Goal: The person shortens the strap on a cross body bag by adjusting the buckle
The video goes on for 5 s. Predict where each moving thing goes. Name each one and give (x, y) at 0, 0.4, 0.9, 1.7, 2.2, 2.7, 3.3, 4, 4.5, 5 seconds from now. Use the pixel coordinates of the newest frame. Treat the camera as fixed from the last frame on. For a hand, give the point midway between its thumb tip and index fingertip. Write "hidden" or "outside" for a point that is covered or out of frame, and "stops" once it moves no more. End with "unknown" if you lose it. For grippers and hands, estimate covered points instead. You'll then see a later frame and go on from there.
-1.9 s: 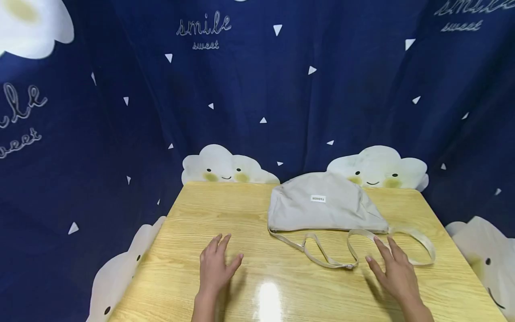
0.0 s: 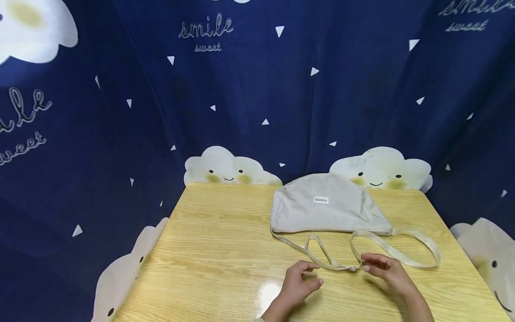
left hand: (324, 273) (332, 268) (342, 268) (338, 269) (333, 268) (322, 263) (310, 258) (296, 259) (303, 255) (301, 256)
right hand: (366, 261) (364, 261) (359, 263) (356, 268) (353, 267) (343, 263) (330, 259) (313, 257) (311, 249) (309, 251)

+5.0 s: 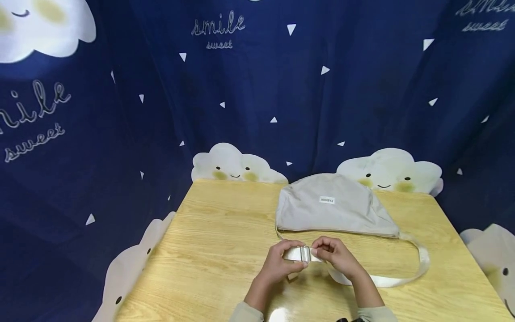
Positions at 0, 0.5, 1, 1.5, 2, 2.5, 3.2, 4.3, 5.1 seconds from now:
right hand: (314, 250) (313, 250) (322, 258) (312, 254) (320, 254) (312, 251) (317, 259) (317, 256) (312, 249)

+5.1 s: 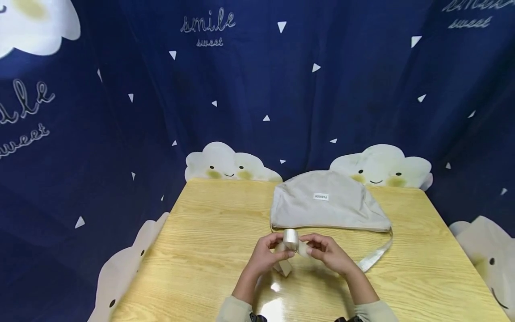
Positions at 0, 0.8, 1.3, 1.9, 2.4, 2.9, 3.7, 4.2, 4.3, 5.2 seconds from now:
left hand: (294, 245) (293, 244) (295, 246) (294, 246) (288, 246) (290, 247) (283, 247) (293, 244) (293, 245) (288, 249)

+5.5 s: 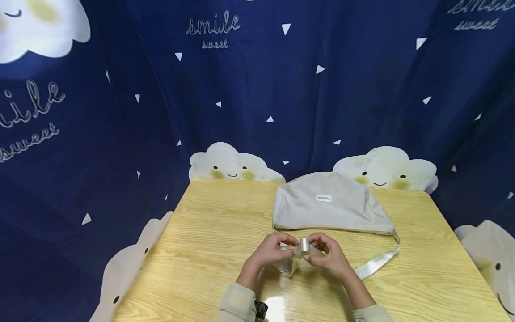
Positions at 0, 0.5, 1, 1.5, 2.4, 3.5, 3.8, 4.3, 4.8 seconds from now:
left hand: (299, 248) (296, 249) (289, 248) (283, 245) (301, 248) stops

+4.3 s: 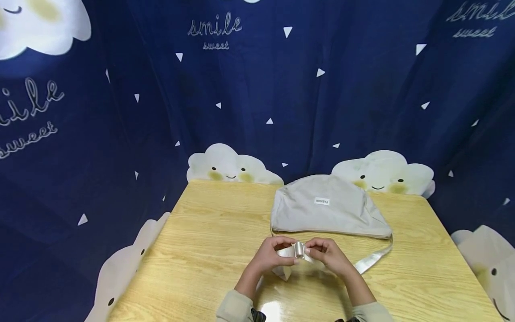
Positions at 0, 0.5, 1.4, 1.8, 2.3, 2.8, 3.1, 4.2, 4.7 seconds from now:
left hand: (300, 252) (299, 250) (300, 251) (301, 252) (301, 253) (301, 252) (301, 251) (296, 252) (288, 251)

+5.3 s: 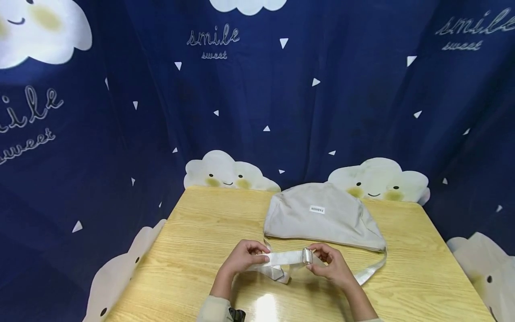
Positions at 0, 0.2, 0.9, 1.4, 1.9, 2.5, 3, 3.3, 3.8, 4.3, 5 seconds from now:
left hand: (271, 256) (272, 255) (299, 258) stops

